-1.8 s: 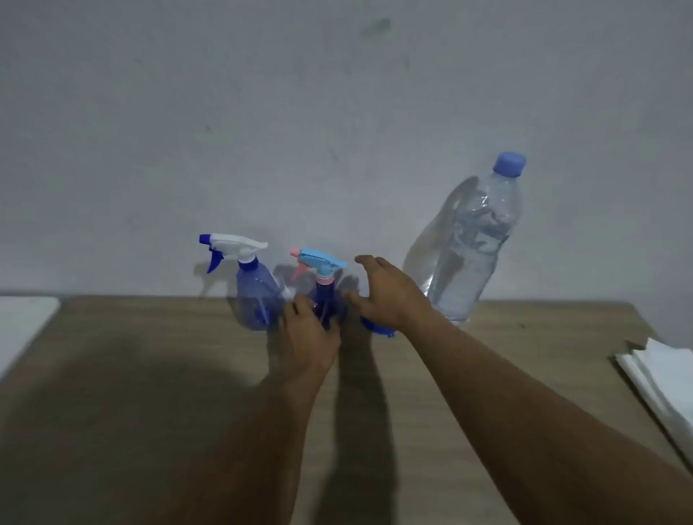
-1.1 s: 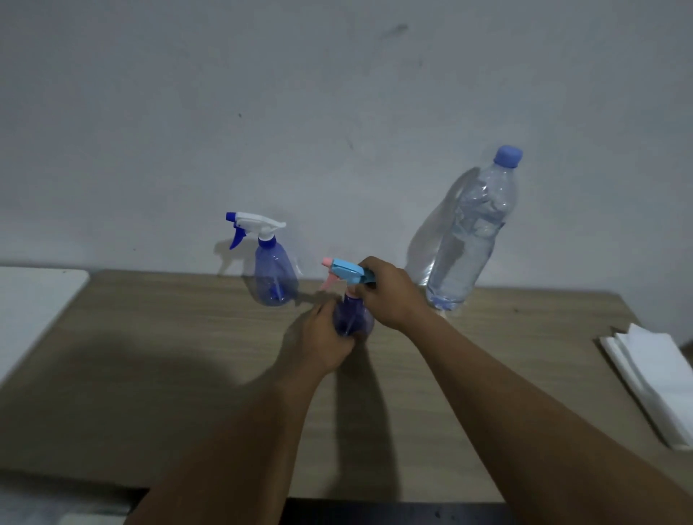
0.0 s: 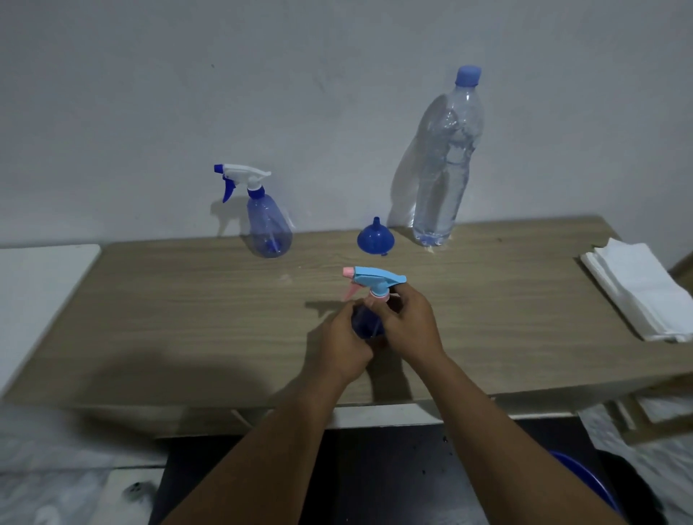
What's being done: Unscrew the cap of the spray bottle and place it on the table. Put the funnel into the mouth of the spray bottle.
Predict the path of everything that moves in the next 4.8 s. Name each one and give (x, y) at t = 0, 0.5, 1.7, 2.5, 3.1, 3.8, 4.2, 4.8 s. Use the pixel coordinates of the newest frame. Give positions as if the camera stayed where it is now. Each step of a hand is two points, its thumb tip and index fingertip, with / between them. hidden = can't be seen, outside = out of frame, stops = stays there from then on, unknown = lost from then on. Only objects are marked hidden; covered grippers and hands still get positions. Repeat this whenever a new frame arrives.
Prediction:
dark blue spray bottle body: (367, 322) (370, 322) (362, 318) (366, 317) (370, 314) (371, 306) (373, 301) (373, 299)
light blue and pink spray nozzle: (375, 279) (381, 282) (376, 279) (377, 279) (401, 202) (432, 290) (434, 284) (436, 284)
left hand: (375, 339)/(370, 308) (386, 337)/(371, 311) (379, 336)/(364, 303) (387, 335)/(365, 300) (386, 335)/(366, 302) (385, 328)/(369, 292) (389, 321)/(366, 288) (385, 322)/(366, 283)
right hand: (370, 297)/(374, 286) (369, 297)/(378, 289) (366, 295)/(370, 280) (383, 308)/(390, 257) (381, 227)/(405, 192) (429, 301)/(436, 287) (415, 295)/(436, 272) (365, 248)/(383, 227)

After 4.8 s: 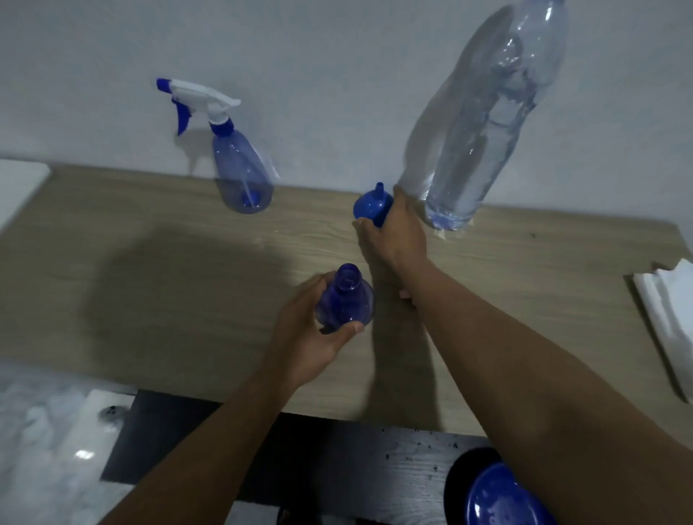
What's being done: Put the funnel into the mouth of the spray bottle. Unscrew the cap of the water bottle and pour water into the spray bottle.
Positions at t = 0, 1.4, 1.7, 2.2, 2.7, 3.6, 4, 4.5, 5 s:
dark blue spray bottle body: (346, 300) (341, 294) (337, 298) (334, 304) stops
blue funnel: (374, 206) (331, 233) (330, 240) (340, 253) (328, 253) stops
clear plastic water bottle: (494, 114) (494, 114) (494, 114) (494, 114) (494, 114) (494, 114) (494, 110) (494, 129) (553, 211)
light blue water bottle cap: outside outside outside outside outside outside outside outside (692, 57)
left hand: (360, 326)/(344, 275) (346, 322)/(335, 280) (348, 322)/(336, 286) (343, 324)/(339, 294) (328, 324)/(323, 281) (406, 340)/(390, 343) (498, 185)/(437, 139) (509, 170)/(460, 130) (571, 259)/(521, 215)
right hand: (358, 221)/(387, 196) (316, 257)/(364, 213) (311, 275)/(366, 233) (309, 290)/(366, 220) (298, 285)/(361, 217) (454, 159)/(506, 100) (506, 62)/outside (517, 72)/outside (605, 168)/outside

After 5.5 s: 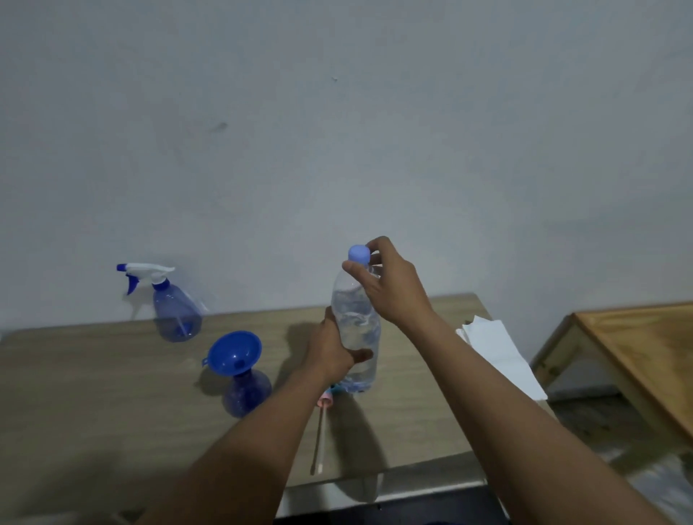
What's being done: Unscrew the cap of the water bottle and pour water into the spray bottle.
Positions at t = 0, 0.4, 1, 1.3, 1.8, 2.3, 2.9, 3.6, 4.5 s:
light blue water bottle cap: (360, 254) (359, 253) (364, 251) (363, 249) (363, 249) (362, 248) (370, 237) (396, 403) (394, 408)
left hand: (378, 352)/(346, 308) (375, 349)/(347, 316) (373, 330)/(354, 310) (374, 329)/(353, 309) (371, 332)/(349, 313) (371, 331)/(349, 315) (370, 332)/(349, 311) (369, 333)/(350, 314) (283, 353)/(263, 340)
right hand: (345, 261)/(362, 256) (350, 257)/(358, 253) (352, 254)/(364, 249) (351, 252)/(364, 247) (353, 252)/(362, 246) (358, 252)/(358, 246) (362, 241)/(361, 235) (392, 411)/(394, 403) (338, 322)/(382, 262)

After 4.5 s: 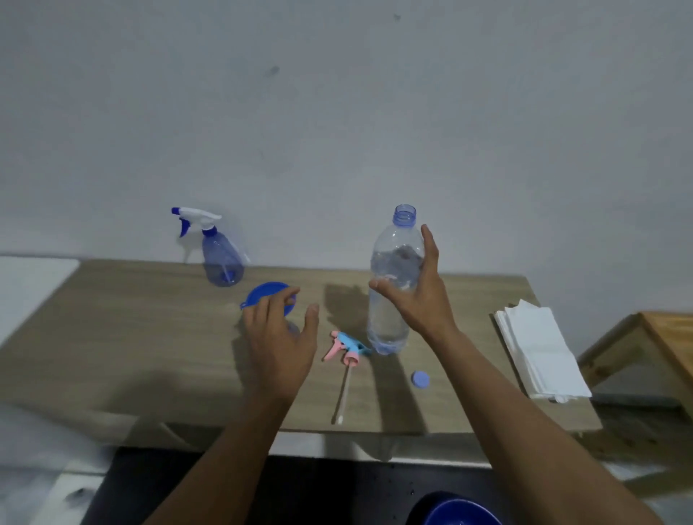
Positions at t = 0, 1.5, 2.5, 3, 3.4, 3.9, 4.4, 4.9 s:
dark blue spray bottle body: (290, 329) (258, 344) (257, 345) (256, 345) (259, 344) stops
clear plastic water bottle: (394, 281) (364, 308) (374, 318) (374, 315) (370, 311) (343, 257) (339, 254) (327, 252)
left hand: (313, 307)/(295, 292) (272, 318)/(262, 295) (274, 320)/(261, 292) (274, 321)/(263, 291) (276, 321)/(264, 292) (279, 319)/(262, 285) (279, 324)/(264, 286) (281, 324)/(251, 279)
right hand: (371, 284)/(423, 227) (328, 316)/(297, 249) (344, 331)/(299, 276) (348, 330)/(300, 276) (340, 322)/(301, 266) (317, 263)/(326, 194) (317, 250)/(347, 195) (295, 252)/(345, 192)

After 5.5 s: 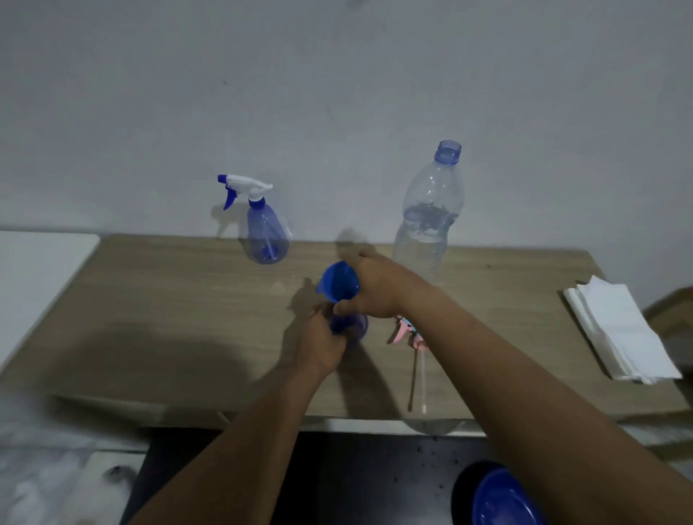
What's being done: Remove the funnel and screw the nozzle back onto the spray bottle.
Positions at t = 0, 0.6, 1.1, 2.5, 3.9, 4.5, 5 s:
dark blue spray bottle body: (350, 325) (346, 321) (337, 323) (337, 335) (342, 346) (340, 347) (336, 344)
light blue and pink spray nozzle: (409, 330) (409, 330) (409, 330) (404, 329) (338, 304) (345, 302) (349, 300)
blue funnel: (340, 283) (358, 263) (357, 255) (348, 294) stops
left hand: (350, 334)/(345, 316) (353, 333)/(344, 312) (346, 335)/(332, 316) (346, 349)/(338, 326) (353, 356)/(346, 327) (352, 355)/(345, 333) (347, 357)/(344, 332)
right hand: (334, 311)/(342, 258) (347, 290)/(357, 246) (345, 277)/(357, 244) (400, 335)/(406, 324) (336, 316)/(331, 290) (339, 323)/(343, 316) (342, 321)/(342, 315)

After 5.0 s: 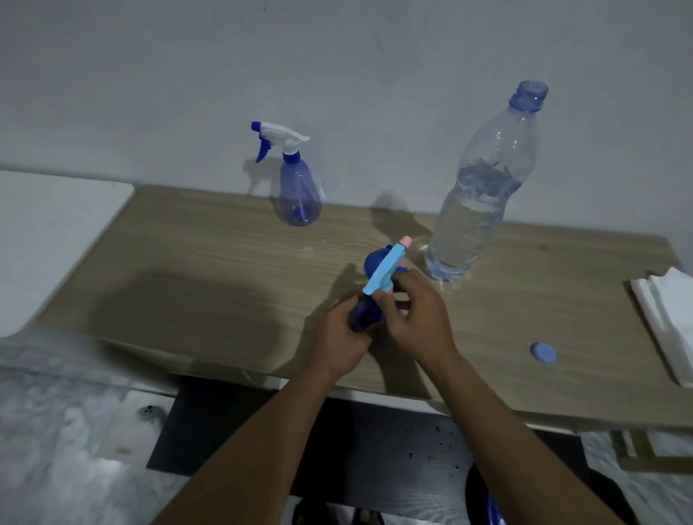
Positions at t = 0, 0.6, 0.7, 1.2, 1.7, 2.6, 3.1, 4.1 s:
dark blue spray bottle body: (367, 314) (364, 313) (364, 314) (365, 313) (365, 314) (358, 394) (363, 446) (236, 310)
light blue and pink spray nozzle: (387, 268) (389, 270) (388, 270) (385, 268) (385, 269) (307, 310) (280, 365) (183, 235)
left hand: (378, 328)/(378, 302) (374, 327)/(372, 301) (379, 326)/(372, 298) (377, 327)/(372, 300) (372, 334)/(373, 297) (222, 336)/(186, 310) (186, 362)/(149, 334) (249, 342)/(238, 298)
right hand: (377, 290)/(378, 283) (365, 289)/(383, 277) (370, 292)/(380, 279) (372, 289)/(375, 283) (370, 290)/(379, 278) (308, 324)/(307, 320) (273, 363)/(302, 363) (184, 240)/(195, 244)

